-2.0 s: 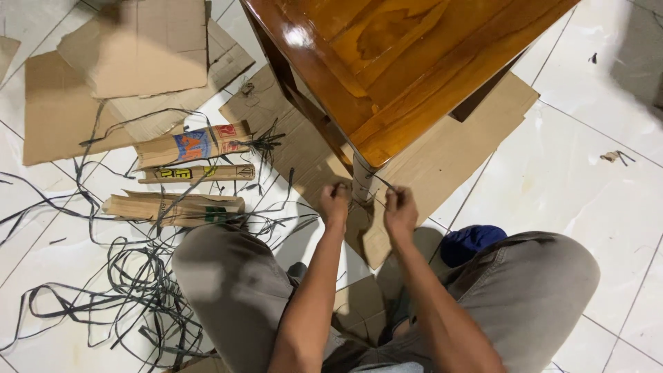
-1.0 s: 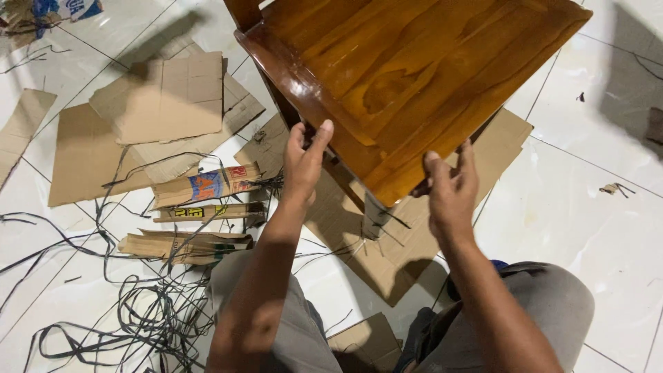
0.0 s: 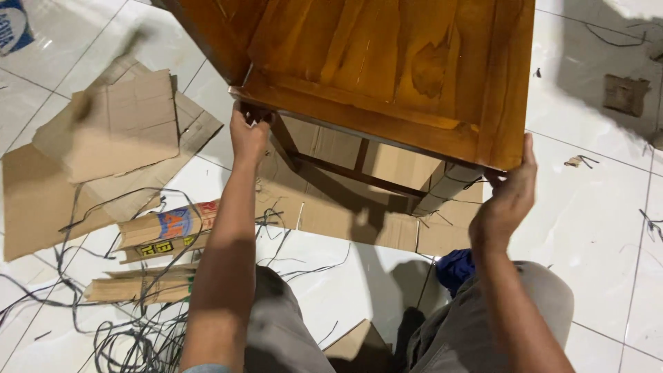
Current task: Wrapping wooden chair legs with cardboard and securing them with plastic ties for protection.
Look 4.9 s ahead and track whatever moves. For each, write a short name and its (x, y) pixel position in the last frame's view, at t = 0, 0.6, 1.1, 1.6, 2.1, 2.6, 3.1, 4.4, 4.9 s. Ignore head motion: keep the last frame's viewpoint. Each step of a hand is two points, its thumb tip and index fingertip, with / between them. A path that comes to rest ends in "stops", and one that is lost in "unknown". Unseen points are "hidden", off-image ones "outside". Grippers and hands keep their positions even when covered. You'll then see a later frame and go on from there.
varnished wooden chair: (378, 62) (380, 63) (386, 79) (381, 92) (346, 141) stops
rolled cardboard sleeve: (145, 289) (145, 289) (145, 289) (145, 289) (145, 289) (145, 289) (141, 287) (297, 272) (324, 271)
left hand: (263, 124)/(255, 103) (270, 135)/(274, 130) (293, 168)/(280, 161) (298, 193)/(282, 178) (306, 231)/(303, 223) (274, 270)/(267, 263) (214, 278)/(211, 274) (357, 364)/(351, 361) unknown
right hand: (525, 169)/(523, 135) (534, 136)/(540, 111) (559, 118)/(540, 102) (560, 138)/(525, 131) (361, 228)/(364, 227) (323, 287)/(322, 281) (318, 300)/(318, 293) (335, 273)/(333, 257) (350, 279)/(347, 265)

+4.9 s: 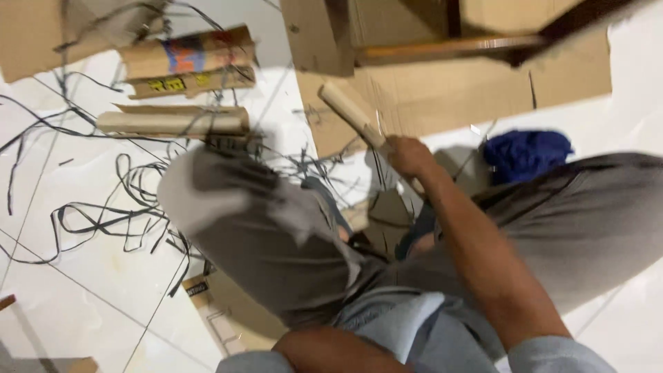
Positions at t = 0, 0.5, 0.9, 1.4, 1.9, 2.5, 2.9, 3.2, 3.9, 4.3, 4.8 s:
rolled cardboard sleeve: (371, 135) (387, 134) (416, 103) (448, 48) (448, 36) (454, 39) (446, 28) (441, 31) (446, 36) (440, 50) (440, 50)
bunch of black plastic strips: hidden hidden hidden hidden hidden hidden hidden hidden (363, 155) (363, 155) (349, 123)
right hand: (391, 156)/(389, 143) (407, 158)/(398, 144) (458, 112)/(455, 107) (484, 58)/(471, 48) (477, 51)/(476, 35) (474, 55)/(475, 43) (465, 60)/(465, 42) (460, 52)/(464, 44) (450, 75)/(458, 42) (401, 163)/(400, 158) (394, 171)/(393, 164)

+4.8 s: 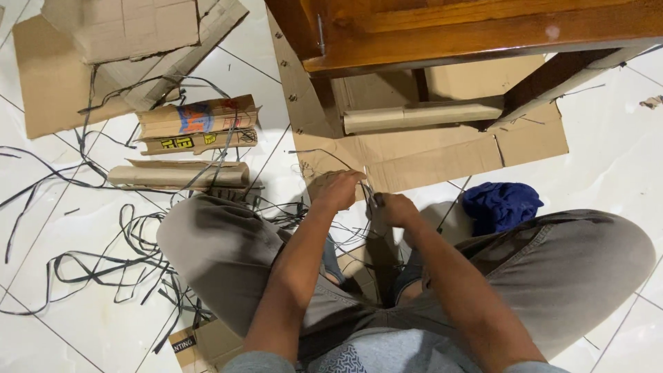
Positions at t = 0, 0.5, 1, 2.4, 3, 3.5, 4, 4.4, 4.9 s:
rolled cardboard sleeve: (423, 115) (423, 115) (423, 115) (423, 115) (423, 115) (423, 115) (423, 115) (403, 114) (394, 119)
black plastic tie: (367, 191) (384, 171) (377, 168) (387, 153) (391, 146) (428, 136) (442, 147) (445, 146) (459, 152)
bunch of black plastic strips: (342, 166) (352, 169) (349, 162) (347, 162) (328, 157) (348, 139) (348, 139) (348, 139) hidden
left hand: (351, 188)/(364, 179) (387, 180)/(385, 176) (376, 165)/(378, 163) (331, 189)/(327, 184) (295, 185)/(290, 178) (356, 155)/(345, 137) (417, 136)/(428, 114) (415, 129)/(428, 116) (426, 125)/(425, 127)
right hand: (383, 211)/(382, 205) (388, 168)/(388, 168) (390, 175)/(386, 178) (395, 168)/(392, 174) (404, 162)/(396, 164) (433, 147)/(428, 145) (447, 155)/(441, 162) (452, 162)/(447, 165) (463, 161)/(455, 165)

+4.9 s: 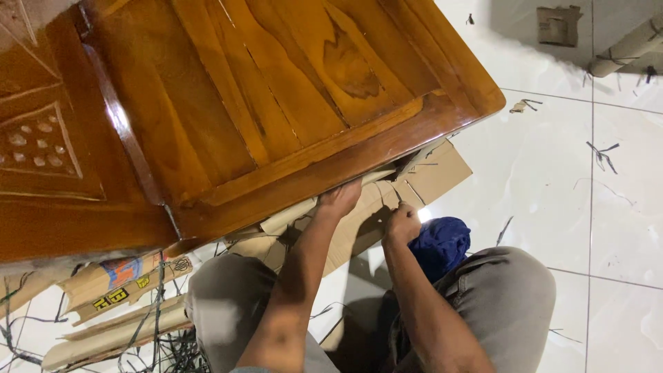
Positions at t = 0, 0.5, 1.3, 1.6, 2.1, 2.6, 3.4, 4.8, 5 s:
rolled cardboard sleeve: (321, 199) (307, 217) (305, 219) (305, 221) (304, 220) (305, 220) (318, 207) stops
black plastic tie: (396, 194) (373, 195) (373, 196) (377, 199) (374, 194) (370, 192) (369, 189) (380, 181) (378, 181)
left hand: (356, 180)/(356, 181) (368, 193)/(361, 187) (364, 190)/(364, 182) (357, 189)/(354, 181) (368, 188)/(367, 178) (361, 188)/(361, 173) (348, 190)/(358, 179) (356, 183)/(374, 168) (369, 179)/(364, 188)
right hand: (403, 202)/(397, 206) (375, 181)/(374, 186) (377, 184)/(376, 193) (385, 204)/(384, 198) (380, 189)/(376, 190) (374, 184)/(372, 182) (373, 188)/(370, 196) (382, 185)/(391, 178) (379, 188)/(379, 186)

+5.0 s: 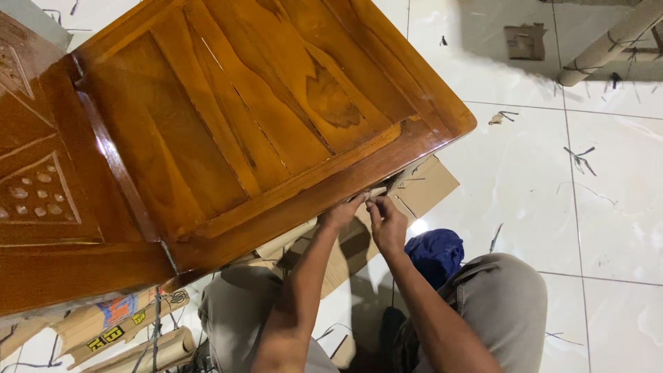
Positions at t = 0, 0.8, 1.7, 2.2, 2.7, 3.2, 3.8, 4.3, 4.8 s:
rolled cardboard sleeve: (309, 227) (307, 230) (306, 231) (307, 230) (310, 228) (310, 228) (307, 228) (305, 234) (300, 240)
left hand: (360, 196)/(356, 205) (360, 198)/(368, 189) (360, 208)/(368, 198) (347, 210)/(353, 190) (348, 203)/(352, 188) (345, 202)/(349, 190) (340, 201)/(341, 190) (360, 200)/(353, 185) (348, 206)/(351, 194)

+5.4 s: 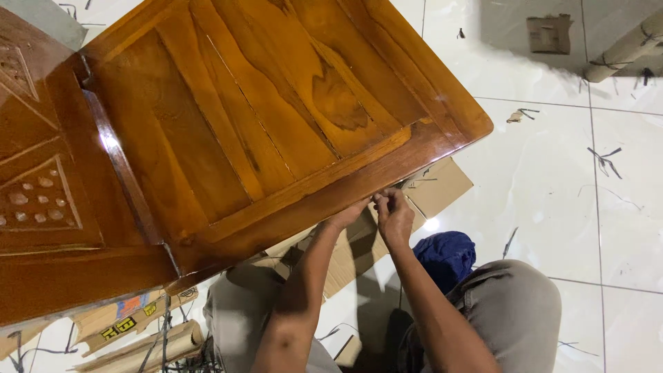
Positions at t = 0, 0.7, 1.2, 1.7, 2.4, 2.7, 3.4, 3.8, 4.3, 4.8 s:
rolled cardboard sleeve: (306, 233) (306, 233) (307, 232) (308, 231) (310, 227) (310, 225) (319, 208) (324, 199) stops
black plastic tie: (374, 198) (375, 198) (374, 197) (374, 199) (375, 194) (375, 194) (370, 194) (371, 185) stops
left hand: (355, 201)/(368, 189) (358, 197)/(368, 186) (361, 200)/(368, 192) (355, 197)/(366, 185) (338, 198)/(348, 183) (343, 193)/(353, 177) (354, 183)/(357, 168) (361, 187)/(357, 188) (348, 218)/(350, 192) (308, 257)/(312, 251)
right hand: (379, 196)/(380, 197) (378, 198)/(379, 199) (378, 199)/(377, 198) (376, 197)/(375, 198) (375, 201)/(375, 201) (373, 201)/(373, 204) (368, 212)/(366, 218) (355, 229)/(356, 233) (348, 244)/(346, 242) (331, 253)/(332, 252)

